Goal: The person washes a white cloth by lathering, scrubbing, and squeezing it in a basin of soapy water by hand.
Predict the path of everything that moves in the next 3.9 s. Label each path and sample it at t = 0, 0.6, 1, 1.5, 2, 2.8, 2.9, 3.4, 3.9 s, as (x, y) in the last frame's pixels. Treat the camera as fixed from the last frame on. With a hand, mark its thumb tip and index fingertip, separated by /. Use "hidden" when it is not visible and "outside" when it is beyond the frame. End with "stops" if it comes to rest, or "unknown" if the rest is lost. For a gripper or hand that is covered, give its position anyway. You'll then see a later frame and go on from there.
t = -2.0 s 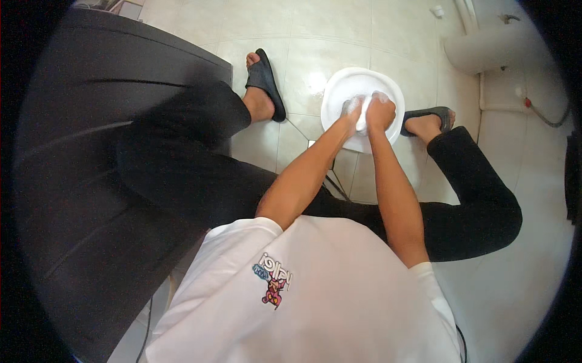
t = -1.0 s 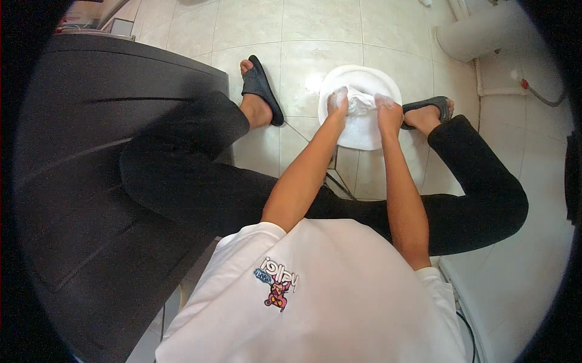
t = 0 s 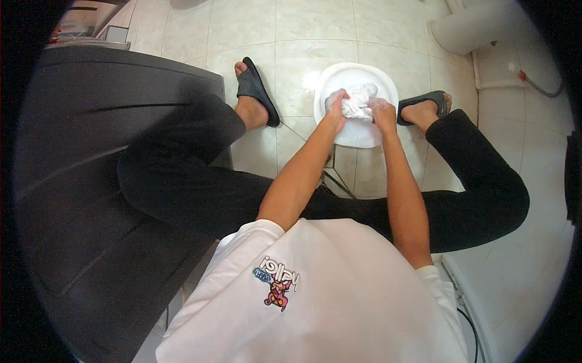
left hand: (351, 93)/(352, 94) (355, 94)/(353, 95) (349, 98)/(351, 99) (344, 94)/(345, 95) (350, 89)/(350, 92) (352, 89)/(353, 94) (351, 89)/(350, 94) (337, 84)/(333, 87) (357, 83)/(349, 79)
right hand: (371, 103)/(372, 102) (376, 93)/(374, 93) (380, 89)/(376, 89) (374, 99)/(378, 98) (359, 108)/(362, 98) (365, 96)/(369, 98) (365, 95)/(369, 97) (377, 95)/(378, 97) (365, 91)/(363, 87)

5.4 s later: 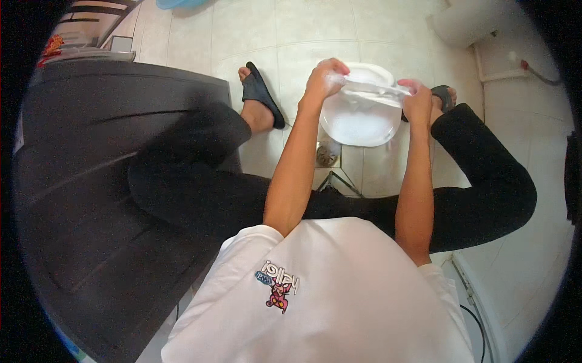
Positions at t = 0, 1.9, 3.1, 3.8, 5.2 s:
white cloth: (369, 90) (354, 98) (363, 93) (351, 98) (367, 105)
left hand: (343, 77)/(348, 71) (347, 87)/(363, 90) (364, 87)/(379, 92) (352, 87)/(367, 97) (359, 86)/(368, 90)
right hand: (404, 96)/(404, 86) (333, 96)/(340, 97) (366, 92)/(375, 98) (344, 98)/(355, 107) (372, 86)/(378, 91)

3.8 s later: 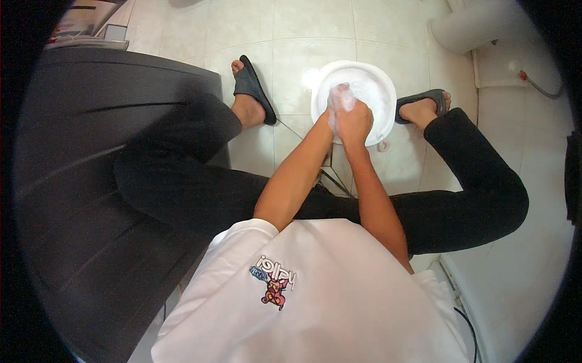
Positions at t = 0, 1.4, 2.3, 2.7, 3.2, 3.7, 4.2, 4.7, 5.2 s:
white cloth: (342, 96) (358, 103) (348, 96) (354, 97) (353, 87) (358, 94) (363, 96) (362, 99) (360, 102)
left hand: (343, 85)/(359, 95) (350, 84)/(359, 89) (339, 73)/(345, 78) (346, 78)/(349, 82) (339, 83)/(339, 77) (348, 92)/(349, 80) (352, 73)/(361, 78) (354, 84)/(360, 96) (352, 90)/(360, 89)
right hand: (335, 96)/(345, 106) (364, 84)/(370, 90) (356, 82)/(365, 88) (363, 79)/(367, 81) (367, 85)/(365, 71) (371, 81)/(379, 82) (370, 78)/(372, 84) (375, 79)/(377, 88) (371, 85)/(373, 93)

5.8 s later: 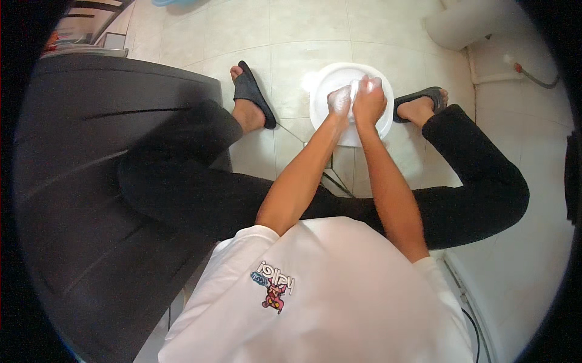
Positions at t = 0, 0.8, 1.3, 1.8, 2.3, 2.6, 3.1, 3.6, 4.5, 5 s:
white cloth: (355, 96) (358, 92) (346, 101) (351, 97) (353, 91) (340, 96) (337, 89) (357, 96) (350, 93) (356, 82)
left hand: (347, 86)/(352, 89) (350, 89)/(349, 84) (334, 97)/(329, 93) (338, 98)/(341, 99) (333, 80)/(350, 84) (335, 77)/(355, 82) (342, 84)/(358, 84) (352, 79)/(363, 82) (340, 93)/(330, 95) (325, 84)/(334, 93)
right hand: (364, 78)/(367, 85) (383, 82)/(380, 90) (348, 104)/(359, 105) (358, 82)/(363, 85) (362, 64)/(355, 69) (332, 94)/(336, 101) (339, 78)/(350, 89) (369, 68)/(374, 79) (353, 81)/(353, 70) (351, 91)/(357, 81)

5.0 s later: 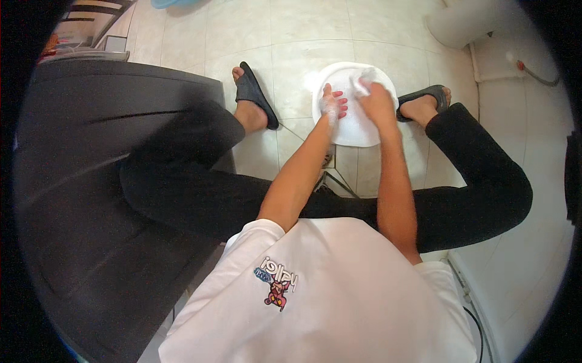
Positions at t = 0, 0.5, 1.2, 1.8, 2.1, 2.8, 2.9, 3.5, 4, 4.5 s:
white cloth: (363, 83) (359, 105) (349, 90) (346, 95) (347, 100) (354, 92) (353, 99) (350, 117) stops
left hand: (332, 85)/(341, 94) (335, 97)/(337, 99) (339, 78)/(361, 85) (344, 90)/(356, 86) (332, 81)/(340, 85) (333, 85)/(328, 76) (332, 91)/(327, 82) (339, 123)/(331, 107) (329, 104)/(315, 101) (341, 106)/(334, 108)
right hand: (358, 93)/(364, 82) (373, 105)/(379, 96) (341, 99)/(353, 92) (352, 88)/(357, 90) (356, 87)/(365, 94) (382, 95)/(386, 89) (377, 103)/(381, 94) (369, 131)/(366, 122) (379, 120)/(382, 117) (364, 126)/(362, 129)

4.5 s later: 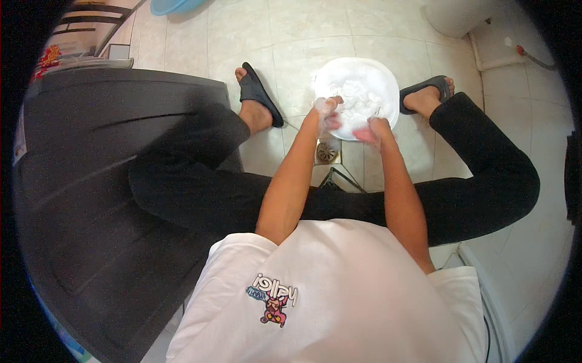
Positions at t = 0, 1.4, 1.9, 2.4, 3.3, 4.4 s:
white cloth: (356, 111) (363, 103) (355, 105) (342, 105) (355, 100) (359, 110)
left hand: (343, 101)/(336, 103) (350, 101)/(346, 105) (344, 89)/(364, 94) (336, 85)/(353, 84) (353, 80)/(367, 80) (354, 84)/(364, 90)
right hand: (367, 120)/(366, 123) (366, 92)/(373, 82) (356, 94)/(366, 88) (332, 105)/(338, 106) (358, 77)/(364, 82) (360, 84)/(367, 90)

